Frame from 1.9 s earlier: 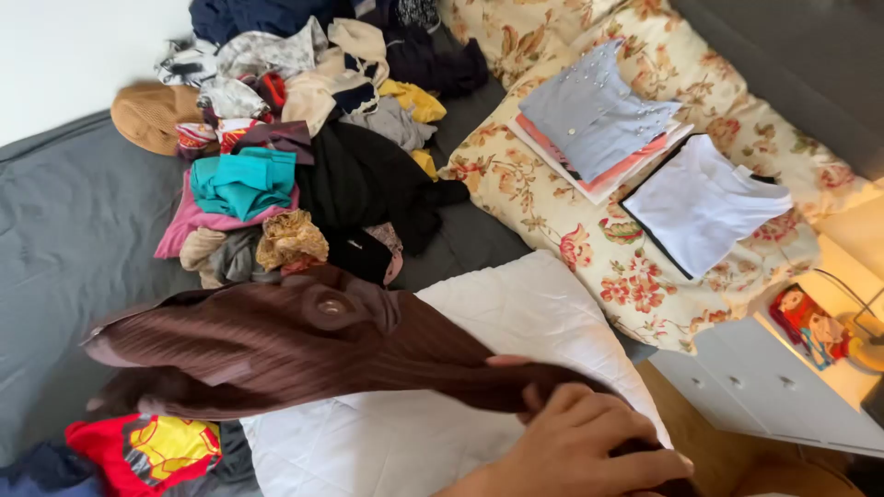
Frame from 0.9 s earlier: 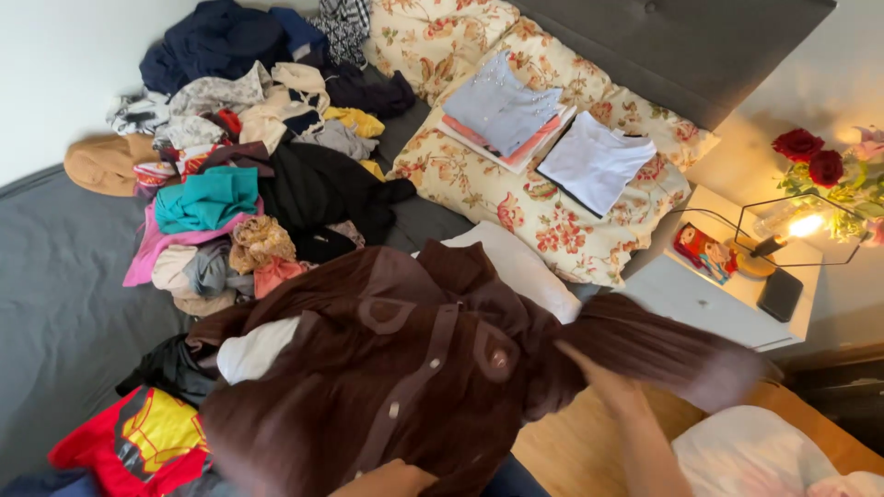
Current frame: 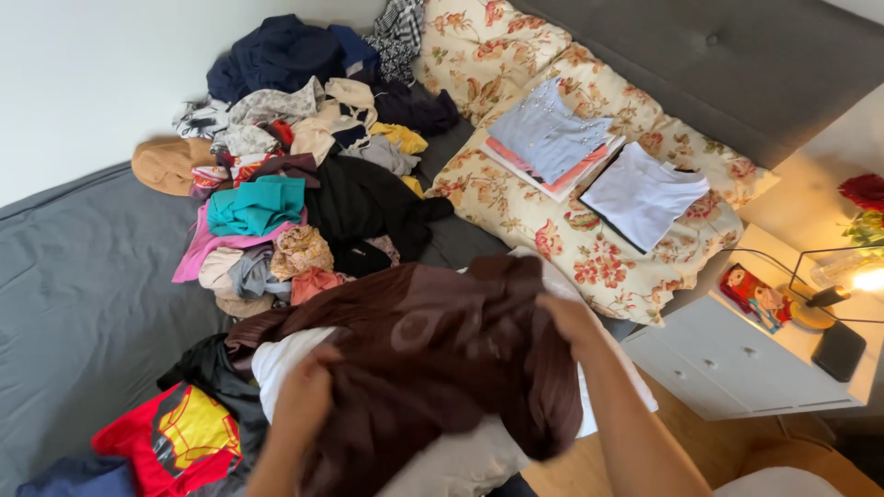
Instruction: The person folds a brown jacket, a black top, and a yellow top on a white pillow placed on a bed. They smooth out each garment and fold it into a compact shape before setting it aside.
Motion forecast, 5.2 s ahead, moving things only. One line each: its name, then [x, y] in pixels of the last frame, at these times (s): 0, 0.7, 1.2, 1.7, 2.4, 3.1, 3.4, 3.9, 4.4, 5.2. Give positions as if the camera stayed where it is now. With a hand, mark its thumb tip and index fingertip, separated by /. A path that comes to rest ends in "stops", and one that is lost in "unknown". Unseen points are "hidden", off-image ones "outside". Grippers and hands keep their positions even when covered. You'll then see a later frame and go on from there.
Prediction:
brown buttoned jacket: [428, 359] [441, 371] [433, 365] [432, 335] [432, 358] [434, 257] [457, 144] [451, 347] [452, 355] [429, 199]
left hand: [319, 375]/[335, 361] [307, 420]/[315, 387] [360, 399]/[339, 371] [423, 330]/[404, 306] [298, 360]/[275, 381] [242, 239]/[238, 221] [187, 264]/[180, 242] [298, 419]/[296, 431] [292, 443]/[296, 448] [217, 337]/[211, 304]
right hand: [542, 296]/[537, 301] [584, 329]/[611, 317] [498, 333]/[505, 326] [529, 283]/[541, 272] [568, 311]/[599, 320] [714, 129]/[704, 139] [863, 89]/[828, 82] [621, 408]/[632, 413] [605, 395]/[593, 410] [611, 153]/[603, 139]

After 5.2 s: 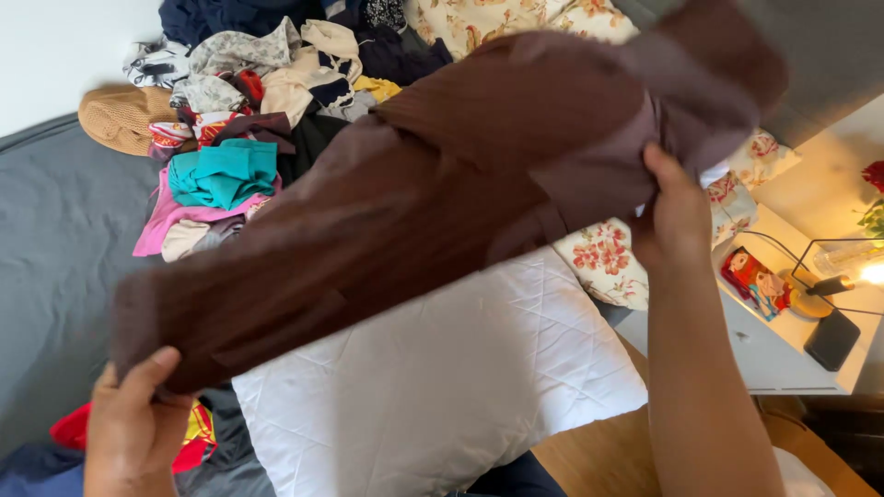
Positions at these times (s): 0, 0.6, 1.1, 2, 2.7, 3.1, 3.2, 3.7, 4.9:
brown buttoned jacket: [428, 200] [453, 323] [447, 325] [448, 332] [449, 346] [454, 346] [452, 346] [456, 326] [456, 341]
left hand: [175, 357]/[166, 317] [239, 426]/[247, 451] [304, 354]/[280, 337] [301, 403]/[308, 386] [295, 401]/[301, 395] [333, 343]/[319, 319] [394, 307]/[391, 295] [436, 240]/[422, 221] [322, 368]/[322, 360]
right hand: [652, 155]/[640, 133] [624, 340]/[619, 333] [570, 322]/[593, 311] [594, 358]/[599, 355] [605, 356]/[610, 356] [577, 343]/[591, 332] [574, 332]/[588, 326] [594, 342]/[595, 344] [589, 377]/[593, 367]

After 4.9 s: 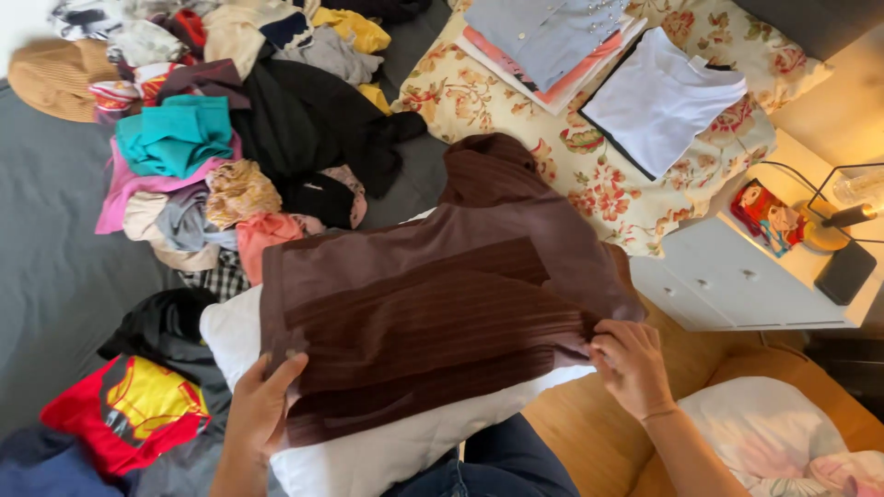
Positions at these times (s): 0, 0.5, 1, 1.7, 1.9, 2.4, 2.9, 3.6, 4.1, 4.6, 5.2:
brown buttoned jacket: [442, 320] [433, 322] [439, 315] [436, 320] [433, 323] [427, 309] [436, 286] [432, 273] [441, 271] [424, 341] [437, 363]
left hand: [299, 359]/[300, 348] [296, 411]/[253, 360] [314, 411]/[260, 369] [324, 388]/[274, 356] [365, 389]/[345, 348] [358, 279]/[347, 265] [326, 247]/[335, 224] [296, 236]/[302, 227] [277, 295]/[275, 261] [272, 379]/[278, 353] outside/[512, 386]
right hand: [589, 351]/[593, 341] [603, 366]/[595, 359] [597, 345]/[608, 324] [573, 337]/[570, 308] [575, 340]/[560, 324] [566, 229]/[583, 212] [551, 195]/[565, 194] [479, 150]/[495, 134] [610, 181]/[609, 152] [579, 305]/[584, 308] [585, 460]/[572, 445]

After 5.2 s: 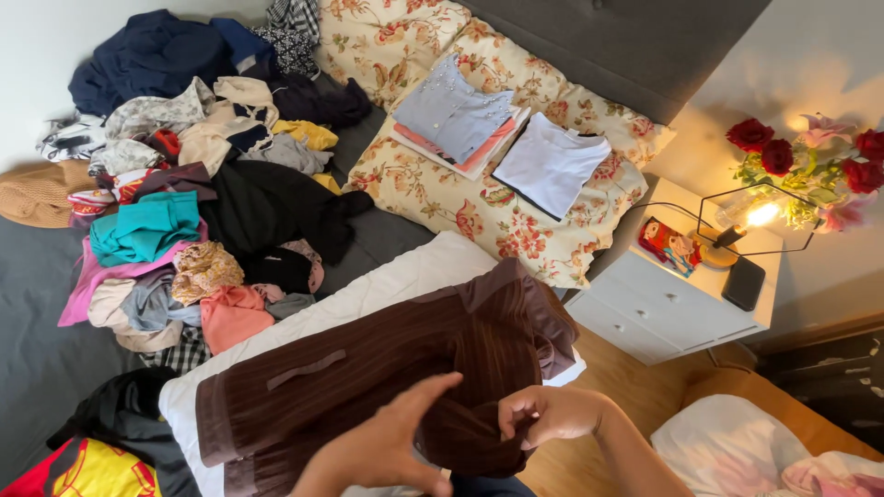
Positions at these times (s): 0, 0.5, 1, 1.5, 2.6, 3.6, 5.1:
brown buttoned jacket: [394, 380] [405, 375] [414, 378] [410, 364] [396, 357] [399, 336] [442, 320]
left hand: [445, 486]/[449, 376] [356, 454]/[378, 412] [295, 414]/[295, 393] [256, 362]/[245, 359] [247, 386]/[228, 381] [392, 352]/[366, 313] [429, 343]/[430, 311]
right hand: [528, 448]/[515, 435] [532, 419]/[478, 376] [530, 336]/[505, 331] [463, 292]/[457, 290] [455, 361]/[435, 356] [465, 271]/[462, 249] [473, 311]/[445, 314]

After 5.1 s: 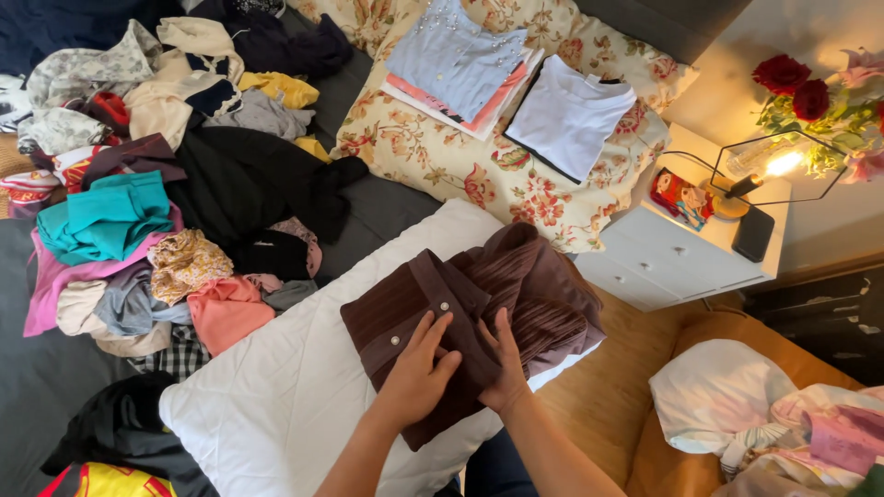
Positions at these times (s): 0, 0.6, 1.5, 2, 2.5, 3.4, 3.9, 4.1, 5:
brown buttoned jacket: [463, 324] [427, 344] [440, 346] [428, 355] [480, 316] [414, 360] [418, 360] stops
left hand: [454, 356]/[449, 317] [328, 391]/[316, 350] [437, 387]/[420, 341] [338, 365]/[316, 364] [456, 399]/[440, 350] [373, 378]/[342, 357] [367, 331]/[356, 329] [360, 333]/[367, 328] [359, 385]/[346, 378]
right hand: [499, 312]/[462, 311] [342, 391]/[354, 324] [517, 323]/[532, 305] [499, 330]/[525, 297] [502, 288]/[451, 309] [474, 309]/[488, 303] [469, 304]/[462, 308] [478, 309]/[468, 311] [485, 353]/[498, 356]

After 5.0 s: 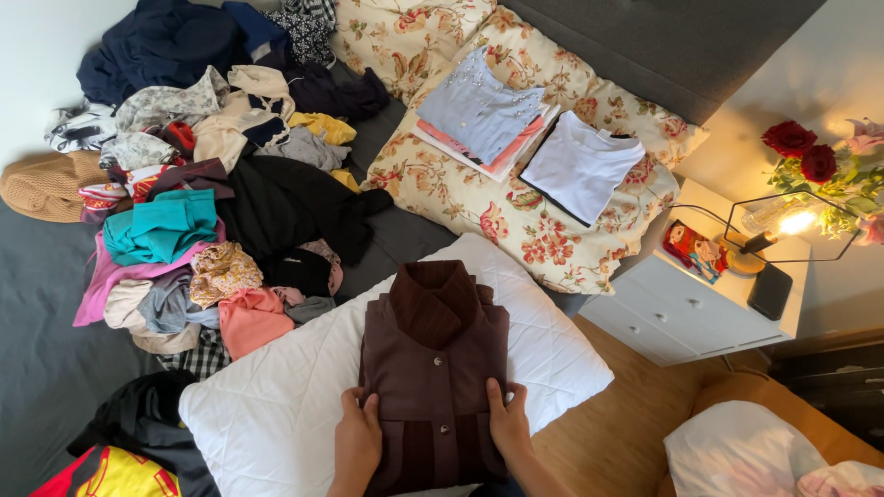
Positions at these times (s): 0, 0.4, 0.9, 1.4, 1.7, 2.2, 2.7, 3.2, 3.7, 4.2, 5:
brown buttoned jacket: [435, 380] [436, 378] [455, 386] [452, 395] [447, 391] [451, 391] [453, 394] [456, 403] [433, 454] outside outside
left hand: [373, 396]/[361, 390] [371, 383]/[367, 400] [403, 407]/[402, 400] [398, 418]/[398, 407] [394, 416]/[394, 401] [395, 421]/[387, 399] [399, 427]/[395, 400] [403, 434]/[395, 407] outside/[367, 468] outside outside
right hand: [493, 381]/[506, 387] [496, 387]/[480, 398] [520, 392]/[490, 405] [510, 399]/[496, 402] [504, 400]/[503, 389] [500, 410]/[503, 394] [501, 413]/[504, 396] [505, 408]/[504, 387] [487, 463]/[484, 426] outside outside

